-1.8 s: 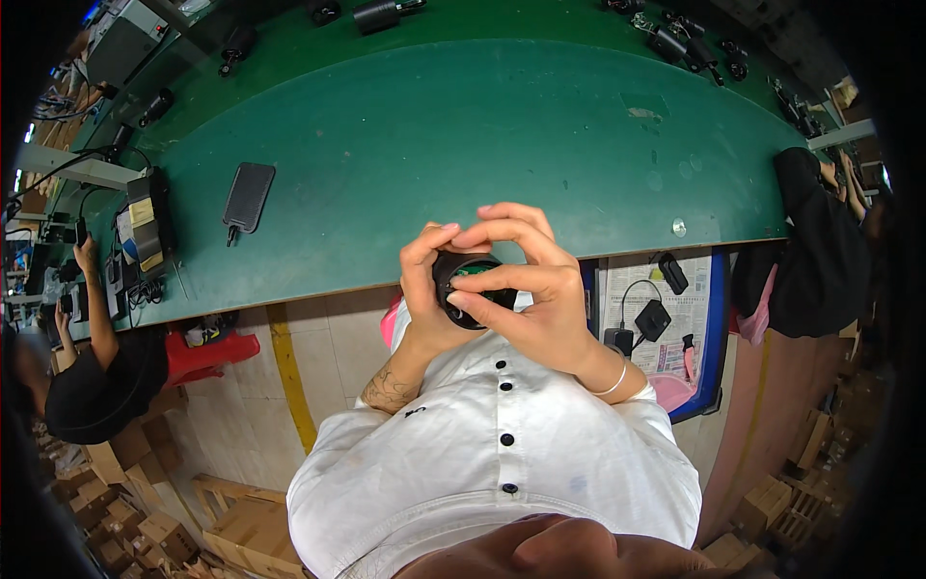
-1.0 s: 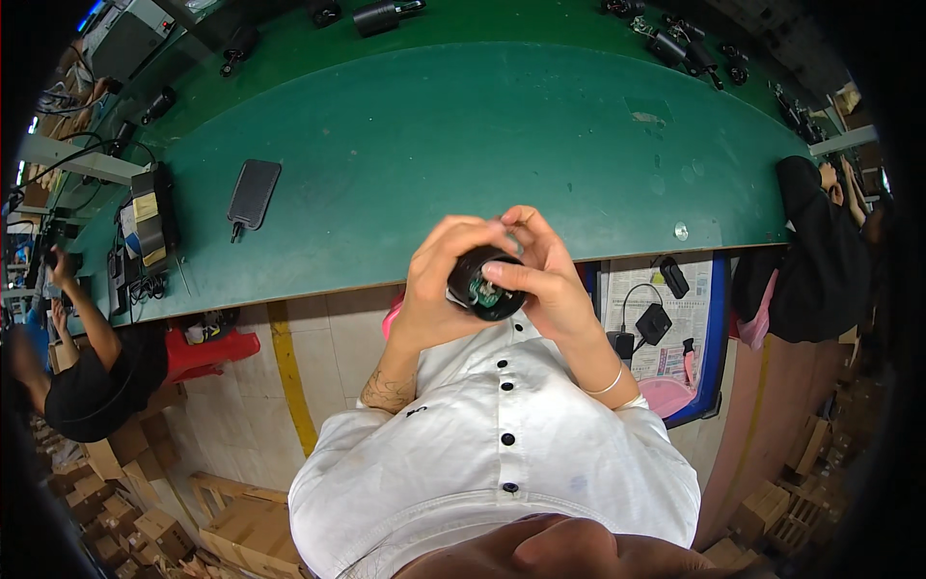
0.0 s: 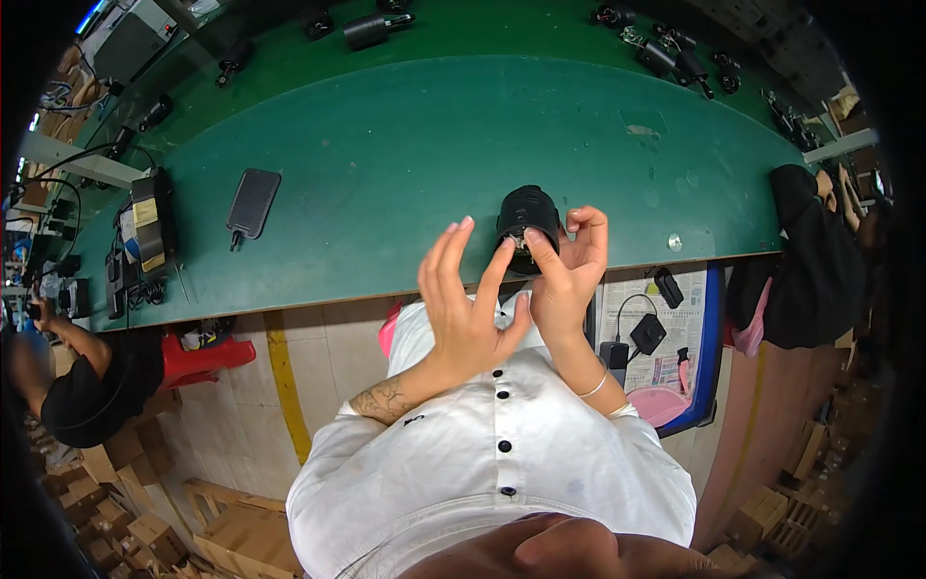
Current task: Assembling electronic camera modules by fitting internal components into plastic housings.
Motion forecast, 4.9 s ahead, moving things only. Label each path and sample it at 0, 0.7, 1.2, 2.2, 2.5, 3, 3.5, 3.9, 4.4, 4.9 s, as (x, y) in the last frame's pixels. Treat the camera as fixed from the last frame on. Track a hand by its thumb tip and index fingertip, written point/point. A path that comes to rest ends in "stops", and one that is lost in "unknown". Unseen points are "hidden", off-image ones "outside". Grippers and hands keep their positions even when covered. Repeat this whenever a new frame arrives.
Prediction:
black cylindrical camera housing: (528, 227) (517, 236) (523, 223) (554, 75) (544, 20) stops
black cylindrical camera housing: (655, 59) (655, 59) (655, 59) (655, 59) (643, 54) (627, 48) (643, 47) (646, 35) (674, 21) (664, 18)
left hand: (531, 301)/(511, 239) (492, 266)/(497, 255) (529, 284)/(534, 248) (433, 297)/outside (445, 260)/outside (378, 186)/(342, 42) unknown
right hand: (528, 238)/(572, 210) (517, 246)/(557, 218) (547, 217)/(554, 199) (637, 111)/(606, 98) (695, 90)/(668, 81) (634, 57)/(639, 14) (641, 62)/(649, 38) (653, 47)/(654, 23) (691, 35)/(688, 6) (681, 8)/outside

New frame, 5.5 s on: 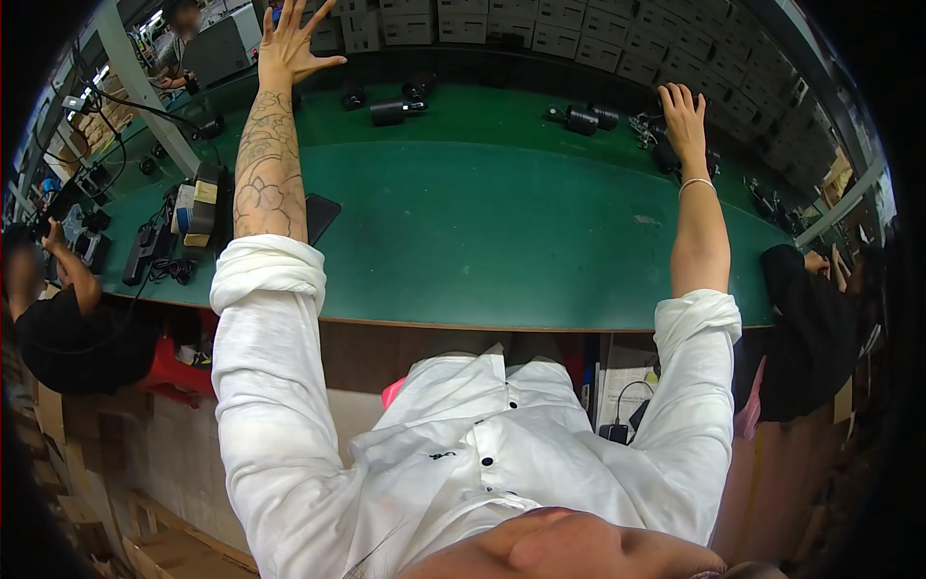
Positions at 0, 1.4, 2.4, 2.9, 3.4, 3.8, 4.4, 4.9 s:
black cylindrical camera housing: hidden (533, 311) (519, 359) (509, 360) (535, 344) (504, 371) (510, 397) (513, 386)
left hand: (340, 58)/outside (548, 367)/(527, 295) (524, 404)/(538, 335) (487, 380)/(547, 329) (535, 380)/(555, 318) (513, 402)/(551, 338) (520, 416)/(567, 360) (521, 410)/(559, 345)
right hand: (672, 108)/(662, 85) (540, 330)/(557, 285) (578, 321)/(589, 309) (586, 318)/(586, 288) (553, 308)/(572, 286) (585, 308)/(597, 305) (561, 323)/(556, 332) (558, 326)/(555, 309)

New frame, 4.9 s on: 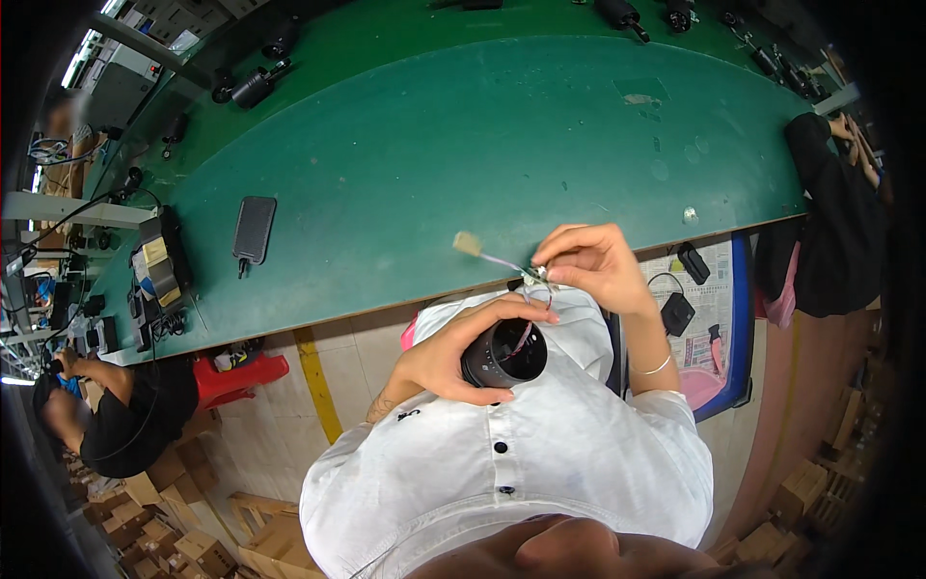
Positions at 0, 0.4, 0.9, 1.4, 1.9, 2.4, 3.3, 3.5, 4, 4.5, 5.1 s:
black cylindrical camera housing: (505, 353) (514, 330) (508, 302) (507, 307) (500, 310) (497, 306) (486, 296) (489, 297) (507, 304) (500, 295) (479, 288)
left hand: (511, 392)/(542, 315) (528, 364)/(530, 284) (530, 322)/(518, 259) (532, 303)/(511, 268) (528, 302)/(507, 271) (523, 295)/(503, 266) (508, 284)/(465, 239) (509, 287)/(465, 235) (531, 301)/(461, 223) (525, 304)/(502, 242) (501, 280)/(469, 255)
right hand: (543, 280)/(534, 262) (549, 258)/(548, 243) (540, 312)/(532, 315) (532, 325)/(517, 328) (516, 320)/(498, 324) (505, 314)/(494, 315) (485, 305)/(471, 264) (486, 304)/(473, 263) (491, 311)/(480, 269) (493, 290)/(494, 287) (494, 319)/(496, 305)

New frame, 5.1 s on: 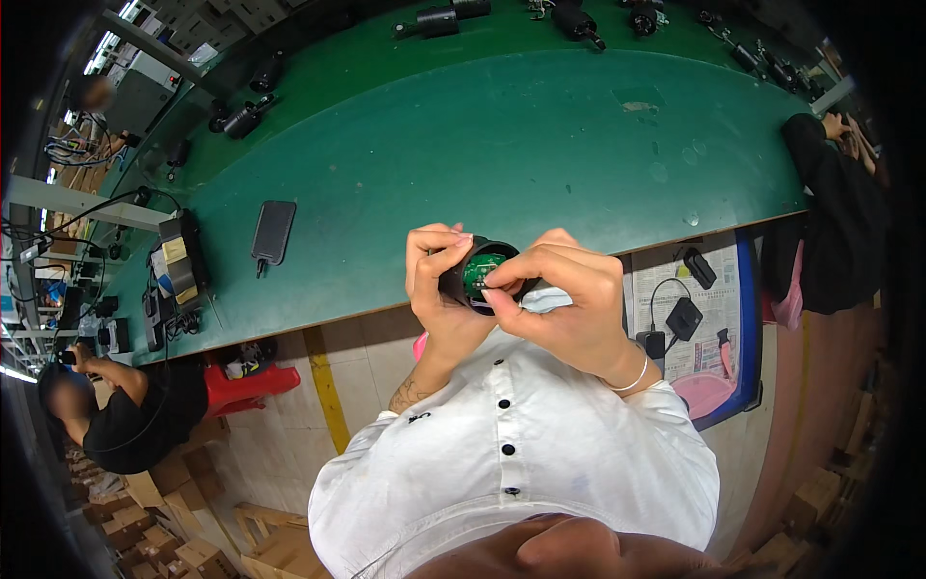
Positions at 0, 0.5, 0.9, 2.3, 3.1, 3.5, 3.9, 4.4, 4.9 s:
black cylindrical camera housing: (483, 275) (489, 276) (487, 279) (476, 295) (505, 227) (510, 215) (455, 196) (349, 51) (296, 65)
black cylindrical camera housing: (573, 22) (573, 22) (573, 22) (573, 22) (573, 22) (573, 22) (573, 22) (573, 22) (530, 11)
left hand: (505, 272)/(474, 244) (504, 272)/(479, 260) (502, 266)/(470, 258) (476, 297)/(497, 261) (499, 301)/(481, 240) (487, 290)/(504, 229) (482, 300)/(472, 234) (481, 253)/(451, 206) (483, 252)/(457, 207)
right hand: (498, 303)/(499, 287) (476, 304)/(482, 291) (476, 300)/(490, 277) (475, 289)/(483, 223) (509, 241)/(548, 196) (512, 233)/(554, 195) (495, 203)/(511, 169) (402, 48)/(388, 58) (538, 33)/(564, 13)

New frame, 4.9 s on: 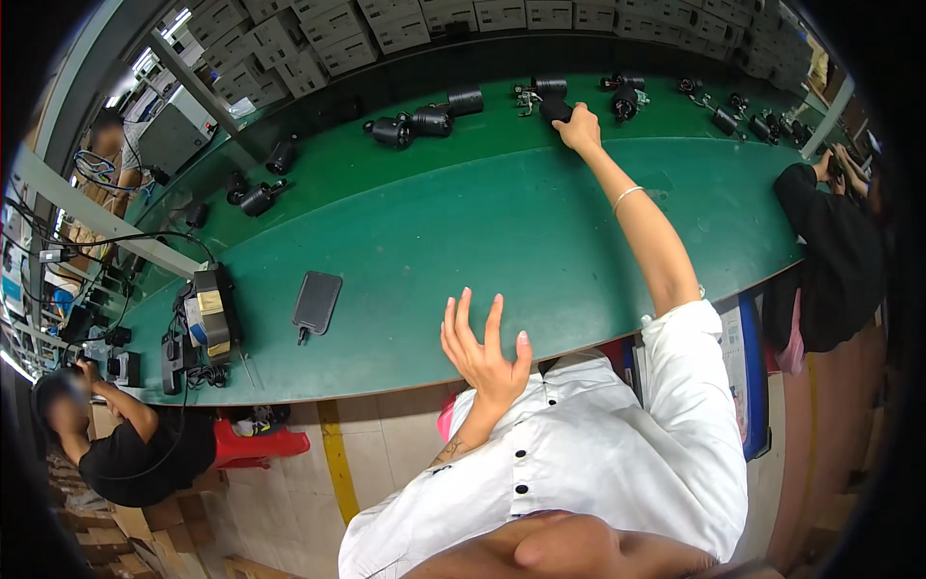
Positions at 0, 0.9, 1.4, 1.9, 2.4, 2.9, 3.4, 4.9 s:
black cylindrical camera housing: (557, 110) (554, 399) (543, 420) (543, 392) (544, 418) (507, 405) (558, 389) (545, 370)
left hand: (521, 335)/(501, 296) (566, 435)/(583, 369) (522, 454)/(584, 395) (566, 409)/(547, 352) (558, 450)/(580, 387) (460, 404)/(535, 342) (572, 416)/(554, 327) (580, 388)/(559, 342)
right hand: (558, 126)/(581, 105) (548, 310)/(526, 292) (541, 352)/(530, 346) (565, 321)/(580, 321) (562, 345)/(606, 343) (588, 337)/(577, 340) (558, 325)/(570, 316) (567, 360)/(584, 351)

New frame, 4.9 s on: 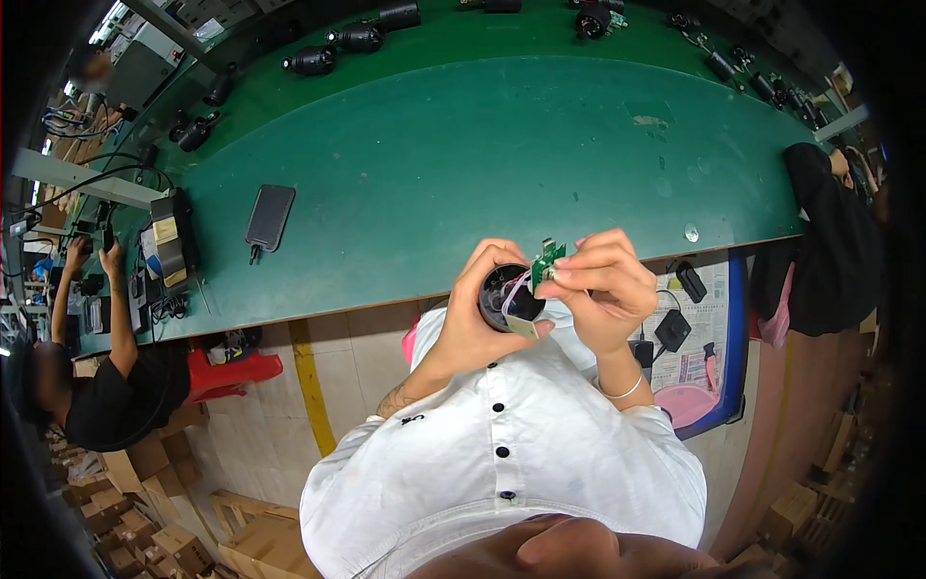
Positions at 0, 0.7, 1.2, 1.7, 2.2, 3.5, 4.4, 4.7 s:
left hand: (548, 324)/(527, 266) (538, 299)/(522, 270) (528, 317)/(525, 281) (526, 302)/(488, 238) (524, 314)/(492, 227) (544, 321)/(523, 253) (513, 284)/(486, 264) (509, 279)/(479, 265)
right hand: (534, 289)/(554, 282) (513, 321)/(516, 315) (533, 316)/(521, 311) (521, 297)/(518, 262) (504, 322)/(492, 284) (520, 277)/(520, 277) (491, 306)/(488, 293) (477, 305)/(476, 291)

